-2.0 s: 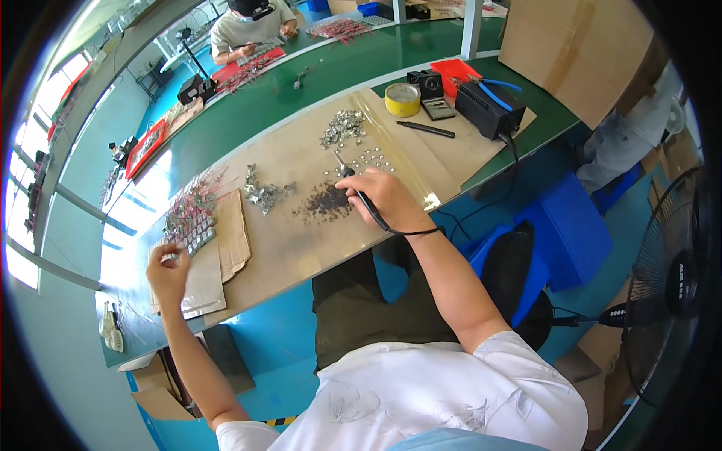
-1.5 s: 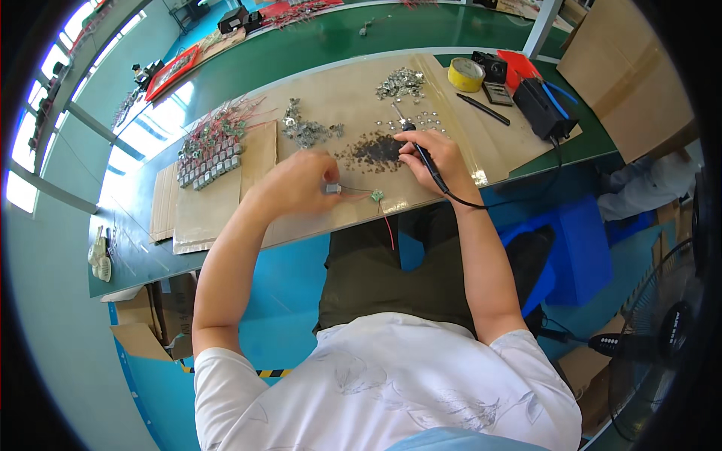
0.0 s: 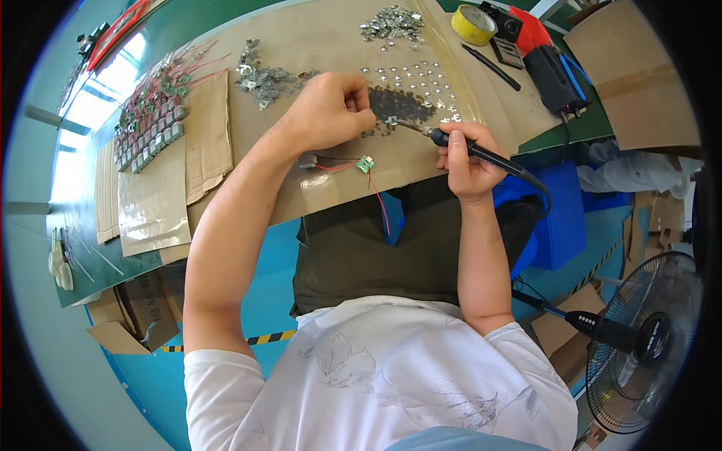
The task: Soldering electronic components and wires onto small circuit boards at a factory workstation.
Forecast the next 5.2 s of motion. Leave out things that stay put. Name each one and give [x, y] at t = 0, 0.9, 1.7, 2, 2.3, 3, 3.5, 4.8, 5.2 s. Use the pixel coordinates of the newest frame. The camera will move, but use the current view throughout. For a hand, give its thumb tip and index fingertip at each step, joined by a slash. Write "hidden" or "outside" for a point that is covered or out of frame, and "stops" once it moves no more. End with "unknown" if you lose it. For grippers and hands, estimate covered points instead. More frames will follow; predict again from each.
black soldering iron: [465, 147] [445, 149] [452, 153] [455, 155] [456, 152] [457, 144] [454, 143] [400, 150] [413, 143]
small motor wired to green circuit board: [344, 165] [344, 165] [344, 165] [344, 165] [344, 165] [344, 165] [344, 165] [355, 154] [353, 157]
left hand: [365, 117]/[356, 114] [339, 113]/[331, 115] [340, 114]/[331, 115] [343, 113]/[333, 115] [337, 111]/[330, 114] [363, 117]/[356, 116] [367, 118]/[358, 117] [362, 162]/[361, 140] [362, 165]/[363, 148]
right hand: [451, 131]/[446, 127] [421, 135]/[421, 133] [423, 134]/[422, 132] [427, 136]/[429, 134] [427, 134]/[426, 131] [445, 132]/[440, 129] [442, 131]/[438, 128] [379, 167]/[381, 139] [383, 160]/[388, 125]

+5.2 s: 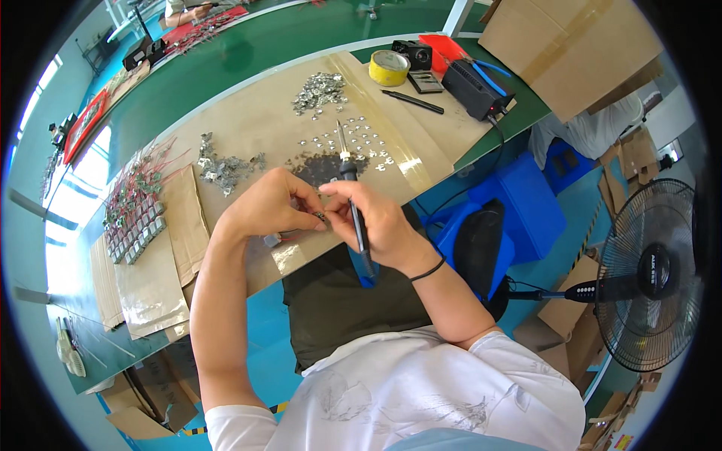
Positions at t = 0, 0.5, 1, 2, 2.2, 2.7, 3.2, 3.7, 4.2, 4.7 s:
black soldering iron: [353, 197] [373, 191] [384, 189] [393, 189] [393, 189] [393, 189] [406, 165] [323, 137] [362, 161] [371, 169]
small motor wired to green circuit board: [307, 223] [312, 206] [305, 201] [321, 202] stops
left hand: [319, 227]/[317, 212] [322, 203]/[320, 203] [318, 185]/[311, 179] stops
right hand: [334, 219]/[327, 189] [345, 196]/[345, 171] [362, 191]/[359, 159] [377, 181]/[373, 179] [378, 181]/[374, 179] [377, 182]/[373, 180] [389, 161]/[385, 148] [311, 136]/[297, 125] [350, 166]/[335, 155] [357, 174]/[345, 158]

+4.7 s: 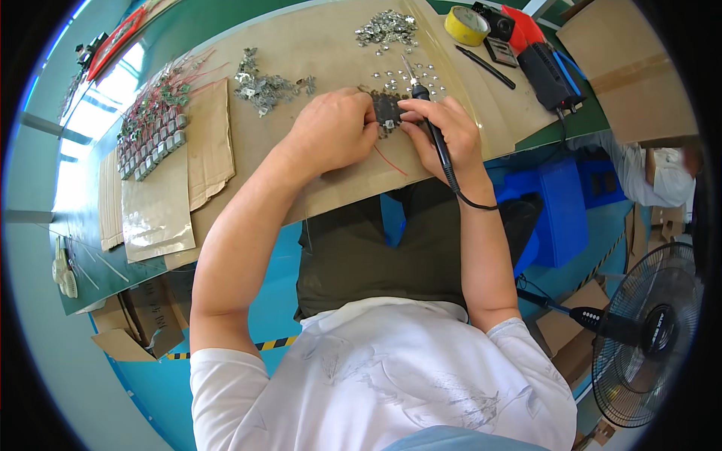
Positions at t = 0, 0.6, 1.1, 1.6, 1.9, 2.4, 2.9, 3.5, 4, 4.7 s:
black soldering iron: [431, 122] [430, 121] [470, 122] [466, 148] [463, 148] [463, 149] [462, 150] [469, 148] [471, 145] [473, 142]
small motor wired to green circuit board: [373, 145] [372, 144] [350, 136] [373, 133] [373, 135] [374, 137] [373, 137] [375, 135] [384, 138] hidden
thin solder wire: [308, 232] [307, 231] [351, 90] [322, 221] [321, 219] [321, 220] [321, 220] [322, 217] [319, 218] [316, 218]
small square metal contact plate: [389, 124] [389, 124] [374, 107] hidden hidden hidden hidden hidden hidden hidden
left hand: [371, 126]/[364, 120] [369, 124]/[361, 118] [366, 95]/[355, 85] [378, 122]/[370, 116] [376, 124]/[369, 117] [379, 124]/[371, 118] [379, 123]/[371, 118] [382, 122]/[375, 118] [389, 125]/[391, 117] [378, 125]/[374, 118]
right hand: [413, 124]/[406, 102] [411, 123]/[406, 103] [453, 120]/[456, 97] [456, 134]/[451, 133] [448, 134]/[444, 133] [449, 134]/[445, 134] [447, 135]/[443, 135] [458, 133]/[452, 130] [463, 128]/[453, 124] [464, 126]/[454, 123]

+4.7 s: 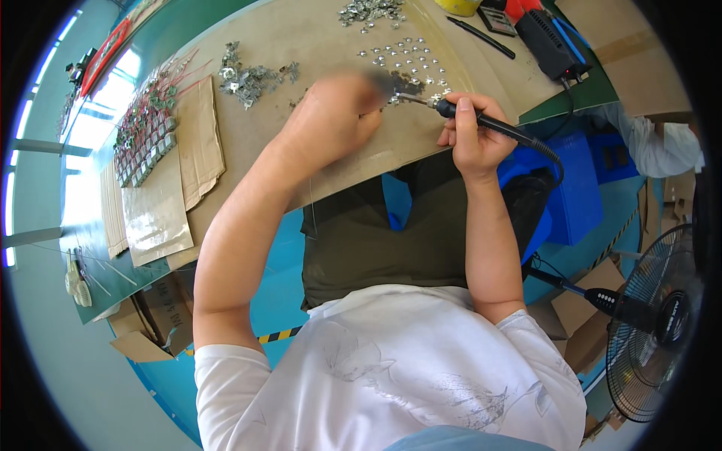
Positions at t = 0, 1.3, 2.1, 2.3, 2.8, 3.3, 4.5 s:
black soldering iron: [472, 116] [463, 121] [396, 35] [327, 37] [302, 39] [395, 78] [408, 78]
small motor wired to green circuit board: hidden [376, 108] hidden hidden hidden hidden [180, 1]
thin solder wire: [312, 207] [317, 215] [330, 210] [332, 211] hidden hidden [339, 232]
left hand: [369, 106]/[365, 99] [376, 104]/[368, 102] [382, 106]/[374, 104] [384, 109]/[375, 105] [362, 103]/[362, 98] [351, 101]/[350, 96] outside
right hand: [461, 99]/[450, 97] [447, 107]/[441, 107] [354, 33]/[338, 19] [311, 48]/[287, 34] [293, 49]/[278, 31] [376, 67]/[382, 40] [384, 80]/[380, 56]

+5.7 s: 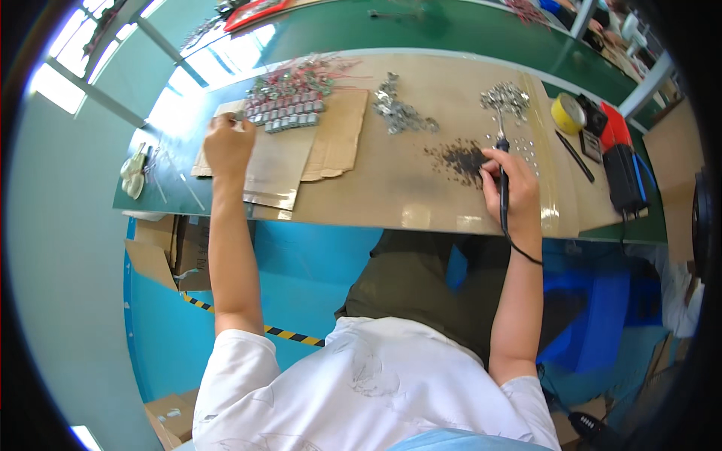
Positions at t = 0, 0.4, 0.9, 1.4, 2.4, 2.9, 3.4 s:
black soldering iron: [503, 175] [510, 170] [501, 177] [503, 175] [519, 213] stops
small motor wired to green circuit board: [238, 117] [404, 183] [438, 200] stops
small square metal contact plate: hidden hidden hidden [458, 135] [478, 173] stops
left hand: [242, 120]/[230, 115] [363, 185]/[368, 171] [442, 138]/[437, 128] [453, 143]/[449, 145] [456, 166]/[452, 163] stops
right hand: [491, 173]/[489, 153] [493, 167]/[496, 146] [489, 177]/[486, 155] [488, 178]/[485, 153] [509, 198]/[509, 193] stops

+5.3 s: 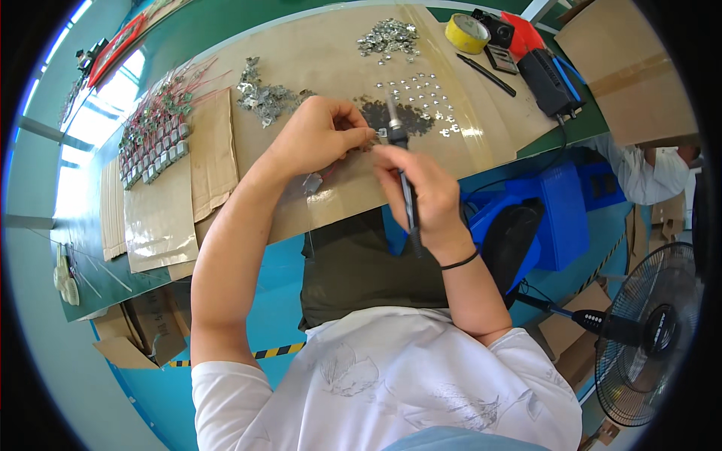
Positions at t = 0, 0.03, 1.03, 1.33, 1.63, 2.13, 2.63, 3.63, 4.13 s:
black soldering iron: [403, 169] [398, 172] [444, 157] [443, 157] [443, 157] [443, 155] [416, 102] [424, 137] [431, 138]
left hand: [368, 141]/[360, 144] [367, 139]/[359, 142] [365, 132]/[355, 125] stops
right hand: [386, 170]/[382, 146] [379, 175]/[373, 152] [426, 147]/[424, 140] [426, 146]/[423, 140] [425, 147]/[423, 140] [425, 147]/[423, 140] [404, 95]/[389, 80] [411, 134]/[399, 119] [412, 138]/[404, 120]

